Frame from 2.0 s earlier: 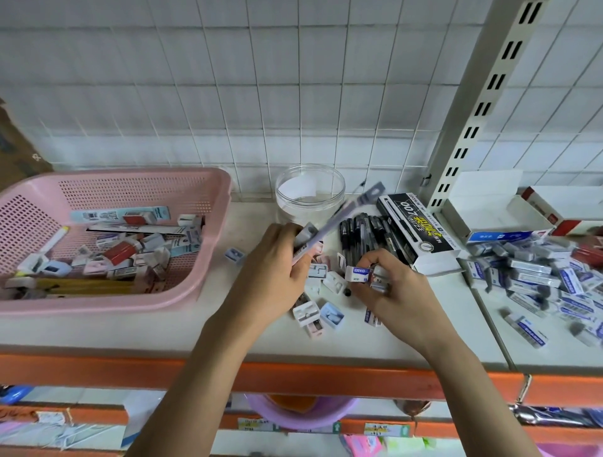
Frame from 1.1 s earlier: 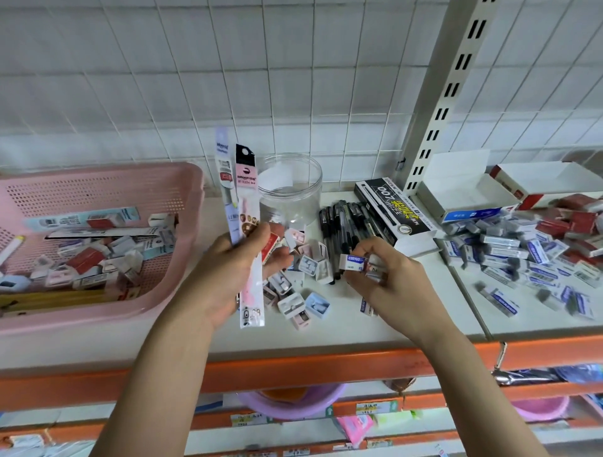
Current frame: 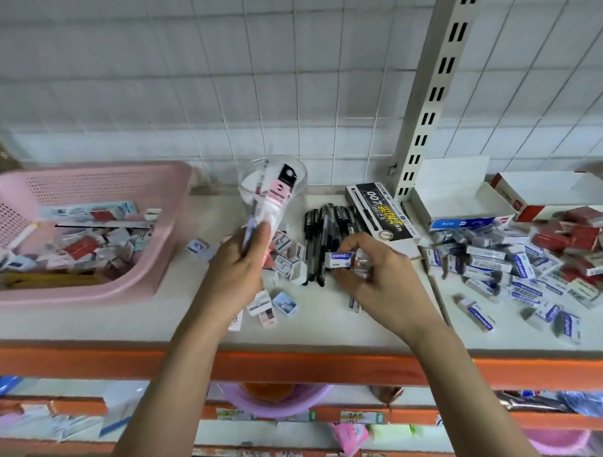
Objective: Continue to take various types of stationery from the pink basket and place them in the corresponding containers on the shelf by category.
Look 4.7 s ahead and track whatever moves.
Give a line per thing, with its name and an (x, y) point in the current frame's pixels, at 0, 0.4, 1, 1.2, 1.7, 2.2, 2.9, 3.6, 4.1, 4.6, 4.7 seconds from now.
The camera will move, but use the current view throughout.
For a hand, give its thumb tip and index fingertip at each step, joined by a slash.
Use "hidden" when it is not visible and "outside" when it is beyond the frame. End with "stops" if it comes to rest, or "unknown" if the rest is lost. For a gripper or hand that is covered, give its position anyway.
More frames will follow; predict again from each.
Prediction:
purple and pink pen refill packs: (264, 221) (379, 226) (549, 250) (536, 243) outside outside (512, 211) (498, 210) (503, 209) (573, 208) outside
blue and white eraser: (338, 260) (442, 264) (591, 284) (584, 286) outside outside outside outside outside outside outside
handful of small erasers: (361, 265) (485, 271) outside outside outside outside (591, 228) (535, 224) (561, 210) hidden hidden
red and white eraser: (268, 258) (361, 259) (512, 260) (566, 261) hidden hidden hidden hidden hidden hidden hidden
left hand: (268, 221)/(275, 250) (383, 225)/(383, 252) (582, 261)/(585, 257) (567, 253)/(567, 239) outside outside (519, 226)/(486, 220) (499, 225)/(481, 224) (503, 225)/(478, 218) (574, 221)/(553, 228) outside/(583, 235)
right hand: (340, 271)/(340, 259) (457, 276)/(459, 259) outside outside outside outside (570, 239)/(576, 216) (535, 211)/(524, 205) (539, 203)/(532, 205) outside outside

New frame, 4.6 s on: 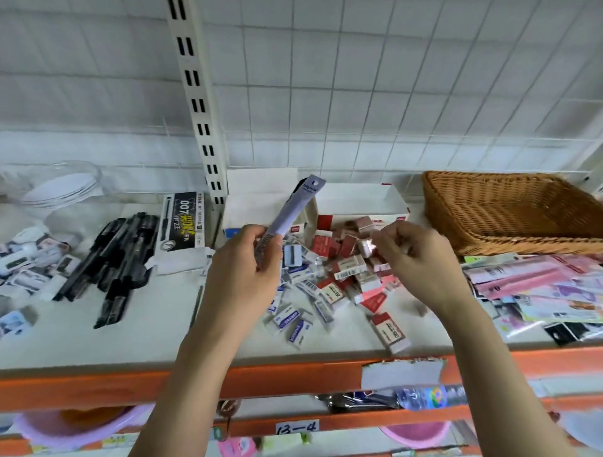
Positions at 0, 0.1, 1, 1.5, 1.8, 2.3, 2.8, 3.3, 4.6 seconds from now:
purple and pink pen refill packs: (285, 219) (308, 213) (226, 241) (209, 221) (214, 219) (239, 221) (300, 227) (325, 201) outside
blue and white eraser: (423, 308) (413, 304) (315, 268) hidden hidden hidden hidden hidden hidden
handful of small erasers: hidden hidden hidden hidden hidden (325, 226) (370, 243) hidden hidden
light blue pencil sharpener: hidden hidden hidden (291, 256) (280, 266) (280, 266) hidden hidden (434, 278)
left hand: (279, 231)/(275, 237) (323, 235)/(302, 244) (226, 270)/(220, 281) (205, 247)/(199, 251) (211, 243)/(207, 249) (238, 244)/(233, 244) (303, 254)/(285, 256) (306, 234)/(312, 221) (459, 280)/(444, 254)
right hand: (373, 232)/(376, 252) (394, 256)/(397, 273) (308, 273)/(319, 271) (281, 262)/(275, 232) (278, 256)/(267, 220) (325, 227)/(336, 233) (360, 249)/(361, 218) (397, 251)/(387, 230) (526, 285)/(508, 286)

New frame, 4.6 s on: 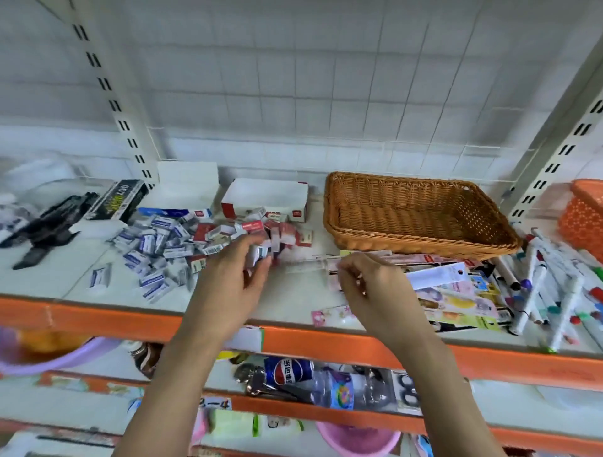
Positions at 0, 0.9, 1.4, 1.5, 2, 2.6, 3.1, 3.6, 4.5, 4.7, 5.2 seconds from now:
light blue pencil sharpener: (257, 253) outside hidden hidden hidden hidden hidden hidden hidden hidden hidden
left hand: (271, 256)/(268, 234) outside outside outside outside outside outside outside outside outside outside
right hand: (342, 270)/(336, 271) (23, 241)/(24, 241) outside outside outside outside outside outside outside outside outside

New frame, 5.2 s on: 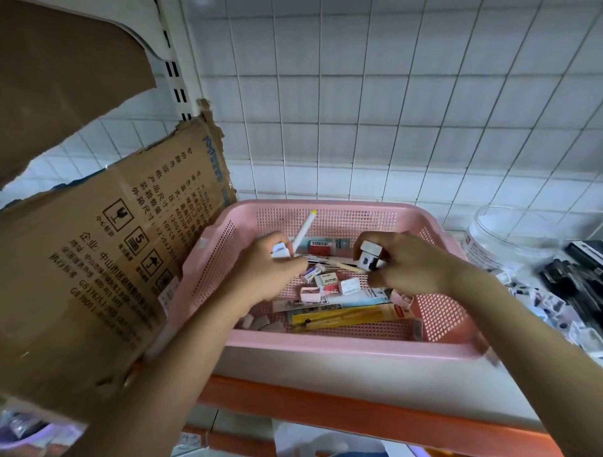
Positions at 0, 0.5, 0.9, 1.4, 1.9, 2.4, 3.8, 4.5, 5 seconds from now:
white marker with yellow tip: (302, 234) (408, 214) (593, 240) (540, 256) (539, 241) (553, 267) (599, 314) (599, 313) (582, 316)
yellow pen refill pack: (353, 266) (510, 248) outside outside outside outside outside outside outside
handful of blue and white sharpeners: (281, 251) (388, 252) (596, 289) (557, 309) (524, 287) (530, 294) hidden hidden hidden
handful of sharpeners and red erasers: (369, 255) (544, 249) outside outside outside outside outside outside outside
left hand: (304, 261)/(296, 258) (426, 248)/(410, 252) outside (581, 307)/(590, 310) (530, 288)/(548, 275) (566, 301)/(544, 284) (540, 270)/(552, 265) (524, 315)/(511, 304) (564, 299)/(557, 289)
right hand: (367, 279)/(356, 264) (477, 267)/(495, 265) outside outside outside outside outside outside outside

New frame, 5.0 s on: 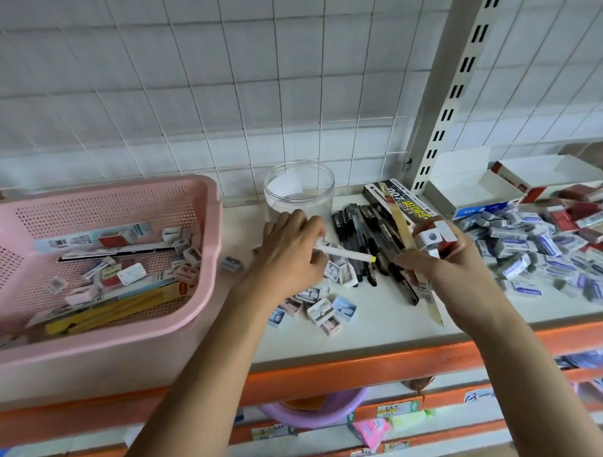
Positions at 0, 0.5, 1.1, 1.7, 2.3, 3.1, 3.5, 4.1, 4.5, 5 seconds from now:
white marker with yellow tip: (344, 253) (384, 205) (546, 201) (512, 199) outside outside outside outside outside outside
yellow pen refill pack: (411, 247) (475, 241) outside (594, 227) outside outside outside outside outside outside
handful of sharpeners and red erasers: (434, 238) (512, 222) outside outside outside outside outside outside outside outside
left hand: (318, 243)/(319, 234) (373, 212)/(367, 210) (545, 205)/(532, 200) (514, 210)/(507, 211) outside outside outside outside outside outside
right hand: (396, 257)/(414, 253) (470, 241)/(492, 237) outside outside outside outside outside outside outside outside

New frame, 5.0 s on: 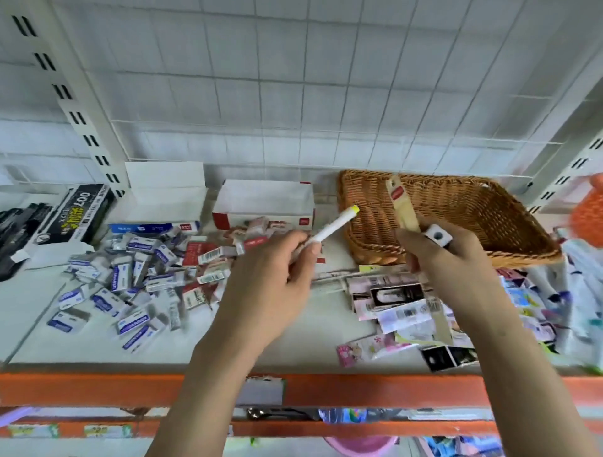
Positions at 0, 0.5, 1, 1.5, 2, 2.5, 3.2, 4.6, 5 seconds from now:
white marker with yellow tip: (327, 231) (548, 273) (443, 251) (472, 227) (586, 239) hidden hidden hidden hidden
yellow pen refill pack: (419, 254) outside (461, 273) (451, 296) (451, 296) (451, 296) (451, 296) hidden hidden
handful of sharpeners and red erasers: (437, 236) outside (500, 286) outside outside (569, 267) (218, 250) outside outside
left hand: (319, 242)/(317, 247) (549, 288)/(534, 300) (448, 265)/(442, 284) (473, 254)/(465, 241) (601, 269)/(590, 257) (464, 280)/(451, 271) (116, 266)/(124, 259) outside outside
right hand: (399, 229)/(410, 253) outside (498, 275)/(479, 269) (585, 261)/(592, 274) outside (559, 265)/(535, 267) (193, 209)/(204, 215) outside outside

